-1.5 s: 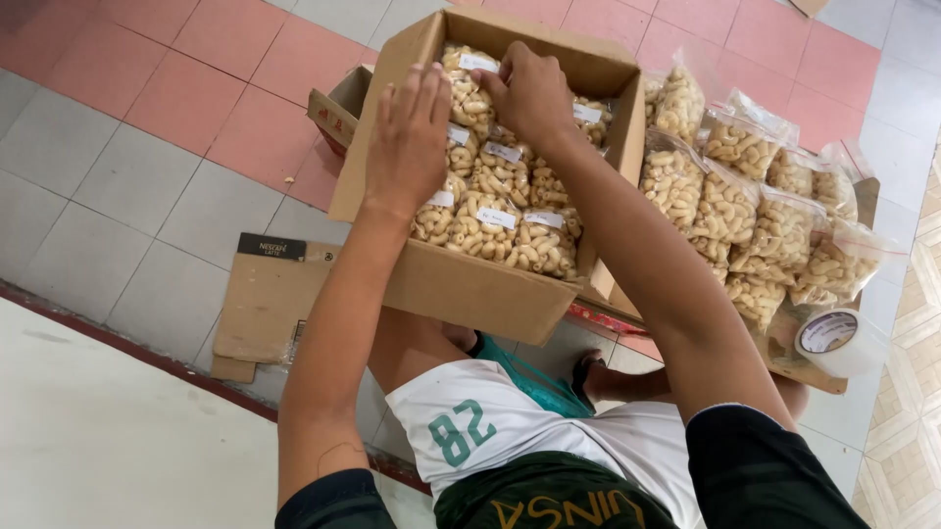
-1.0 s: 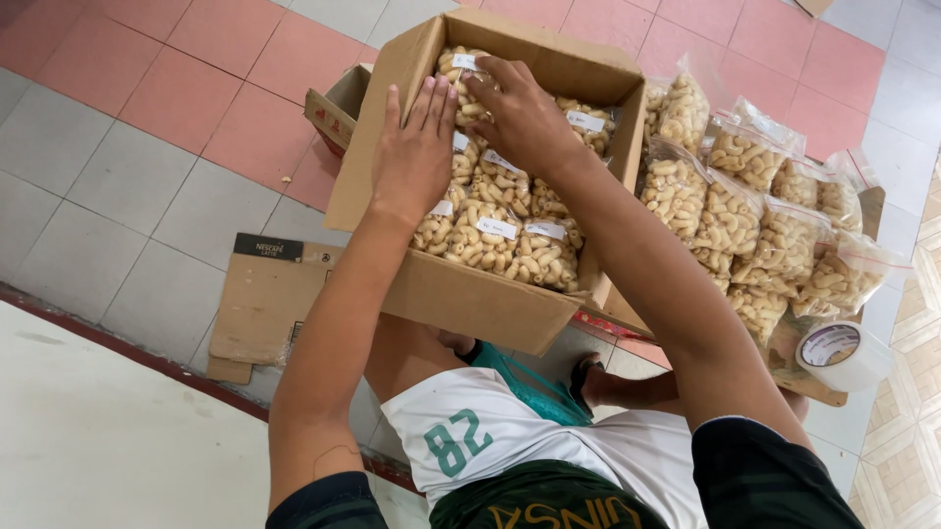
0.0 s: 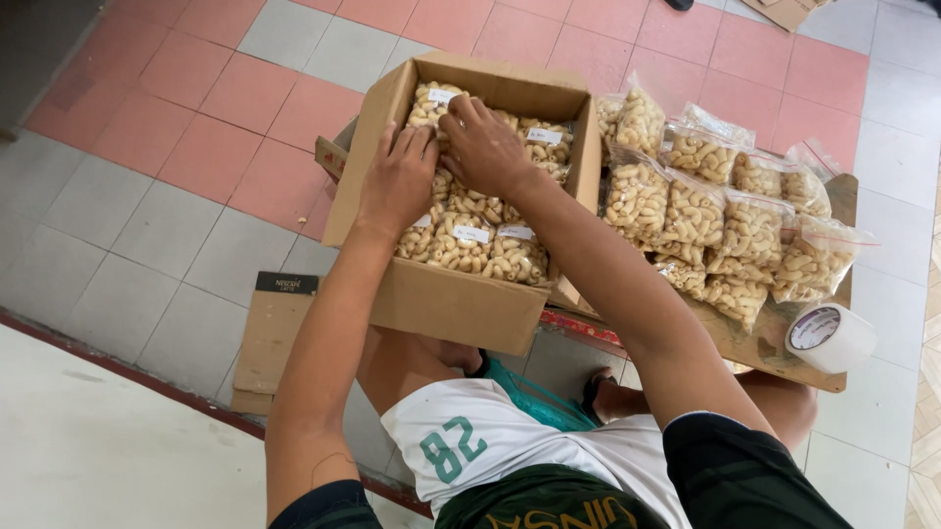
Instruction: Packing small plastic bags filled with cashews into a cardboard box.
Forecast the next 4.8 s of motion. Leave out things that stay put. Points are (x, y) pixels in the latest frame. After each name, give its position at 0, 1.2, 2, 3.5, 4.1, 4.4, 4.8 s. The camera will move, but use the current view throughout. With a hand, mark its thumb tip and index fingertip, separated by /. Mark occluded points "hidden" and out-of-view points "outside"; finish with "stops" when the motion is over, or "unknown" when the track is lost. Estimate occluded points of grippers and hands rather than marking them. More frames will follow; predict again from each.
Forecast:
left hand: (424, 167)/(434, 141) (427, 167)/(432, 159) (637, 179)/(640, 158) (634, 178)/(624, 183) (633, 177)/(624, 184) (636, 184)/(624, 185) (634, 189)/(616, 189)
right hand: (435, 155)/(441, 122) (460, 113)/(460, 94) (561, 222)/(571, 183) (566, 222)/(575, 185) (563, 223)/(567, 191) (566, 236)/(571, 213) (646, 217)/(643, 207)

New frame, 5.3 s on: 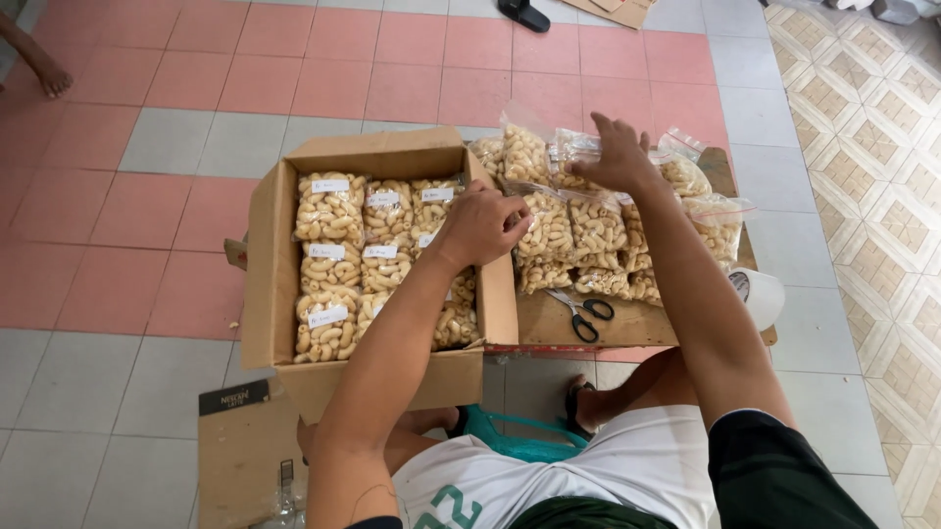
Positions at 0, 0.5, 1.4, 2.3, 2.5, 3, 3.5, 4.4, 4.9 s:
labeled clear bag of cashews: (582, 151) (587, 158) (531, 191) (518, 191) (526, 192) (532, 190) (529, 185) (518, 188) (502, 179)
left hand: (533, 221)/(519, 225) (532, 221)/(528, 209) (529, 210)/(514, 193) (519, 207)/(499, 197) (524, 212)/(512, 202) (529, 221)/(518, 193) (531, 211)/(518, 172) (517, 197)/(498, 158) (489, 179)/(465, 144)
right hand: (568, 171)/(590, 116) (598, 134)/(600, 131) (517, 219)/(515, 192) (561, 172)/(560, 137) (569, 167)/(570, 126) (561, 168)/(568, 125) (572, 153)/(581, 125) (525, 200)/(526, 165) (508, 206)/(526, 151)

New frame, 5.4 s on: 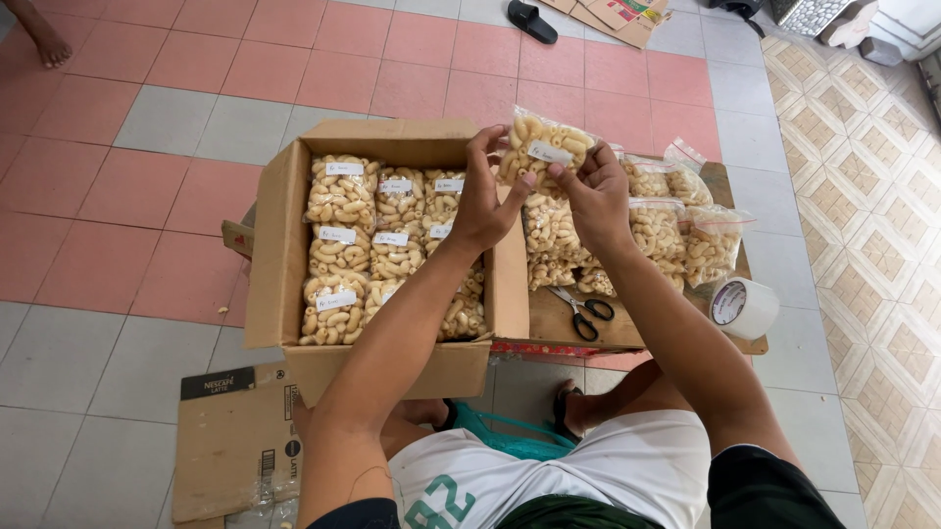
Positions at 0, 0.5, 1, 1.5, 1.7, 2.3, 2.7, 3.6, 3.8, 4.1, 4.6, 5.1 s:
labeled clear bag of cashews: (547, 151) (550, 151) (553, 145) (552, 144) (553, 145) (547, 152) (545, 154) (545, 153) (544, 153) (545, 154) (547, 148) (456, 139)
left hand: (534, 176)/(502, 128) (527, 170)/(505, 132) (509, 154)/(493, 126) (499, 154)/(486, 128) (500, 154)/(488, 128) (503, 153)/(494, 129) (505, 155)/(496, 130) (507, 155)/(497, 130) (506, 156)/(498, 130) (506, 156)/(498, 130) (502, 151)/(494, 128) (408, 124)/(404, 123)
right hand: (551, 168)/(568, 141) (552, 164)/(568, 141) (554, 155)/(578, 127) (557, 154)/(580, 125) (560, 155)/(582, 127) (551, 161)/(574, 132) (550, 162)/(572, 131) (552, 161)/(573, 130) (550, 162)/(571, 130) (550, 163)/(571, 130) (551, 156)/(573, 123) (470, 136)/(483, 114)

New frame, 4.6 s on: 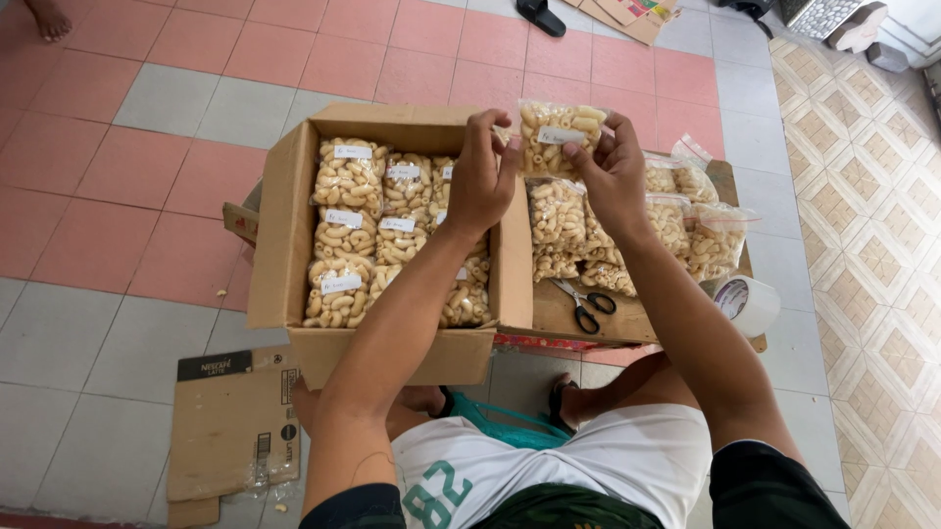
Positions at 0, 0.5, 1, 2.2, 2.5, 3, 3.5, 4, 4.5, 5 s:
labeled clear bag of cashews: (559, 138) (469, 124) (407, 170) (391, 171) (391, 169) (392, 168) (390, 173) (391, 172) (404, 178) (404, 178)
left hand: (514, 140)/(507, 116) (421, 108)/(417, 106) (401, 160)/(376, 125) (408, 167)/(376, 133) (406, 166)/(377, 134) (410, 169)/(377, 136) (411, 171)/(375, 140) (410, 171)/(374, 137) (414, 166)/(390, 121) (410, 162)/(393, 172)
right hand: (563, 146)/(587, 113) (482, 123)/(496, 101) (409, 162)/(428, 152) (387, 229)/(384, 160) (387, 228)/(383, 161) (389, 226)/(384, 158) (390, 225)/(384, 160) (392, 220)/(384, 158) (401, 199)/(385, 137) (563, 152)/(549, 165)

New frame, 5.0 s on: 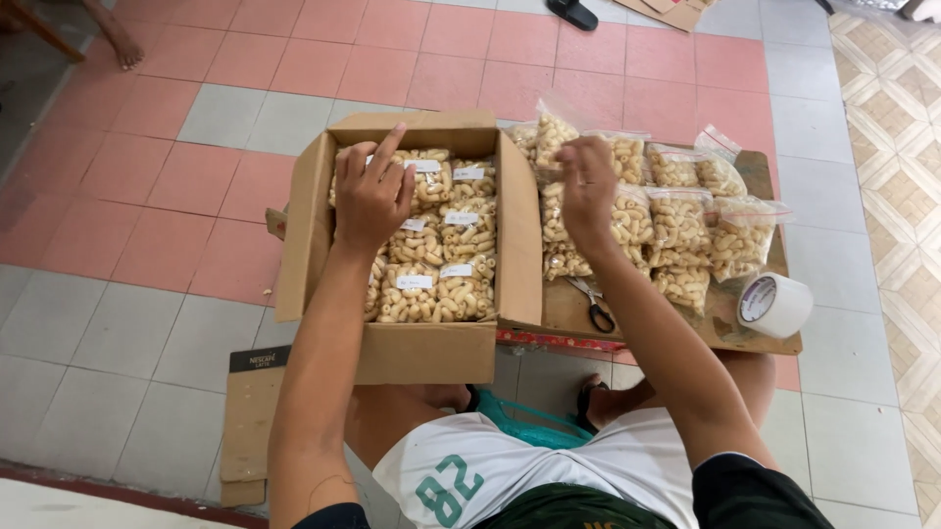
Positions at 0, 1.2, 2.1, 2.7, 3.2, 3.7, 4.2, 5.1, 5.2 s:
labeled clear bag of cashews: (626, 217) (626, 217) (626, 217) (626, 217) (626, 217) (626, 217) (625, 220) (610, 185) (610, 185)
left hand: (414, 165)/(400, 176) (586, 207)/(596, 193) (596, 210)/(594, 200) (577, 187)/(601, 189) (569, 182)/(596, 173) (573, 178)/(586, 165) (579, 171)/(588, 157) (610, 172)/(602, 172) (607, 169)/(599, 170)
right hand: (566, 150)/(554, 163) (731, 205)/(747, 182) (751, 198)/(767, 181) (731, 209)/(750, 189) (717, 217)/(735, 194) (629, 228)/(644, 183) (629, 187)/(627, 184) (634, 156)/(628, 148) (625, 160)/(628, 149)

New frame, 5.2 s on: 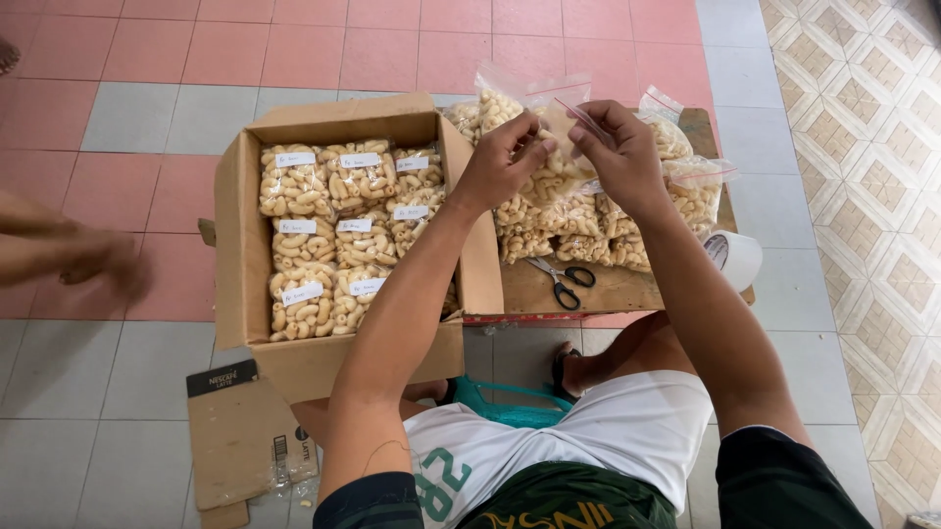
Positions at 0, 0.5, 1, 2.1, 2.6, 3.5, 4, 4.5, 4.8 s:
labeled clear bag of cashews: (557, 159) (552, 171) (555, 170) (553, 148) (539, 154) (583, 112) (562, 126) (473, 142) (412, 147)
left hand: (552, 143)/(545, 144) (545, 130)/(549, 135) (548, 139)/(539, 141) (561, 155)/(550, 117) (537, 132)/(547, 120) (534, 123)/(538, 98) (546, 149)/(543, 101) (460, 144)/(445, 99) (380, 171)/(365, 136)
right hand: (570, 131)/(572, 119) (564, 141)/(567, 122) (564, 138)/(568, 120) (574, 134)/(585, 106) (557, 147)/(541, 131) (574, 141)/(589, 113) (541, 148)/(635, 72) (471, 162)/(489, 101) (414, 153)/(415, 109)

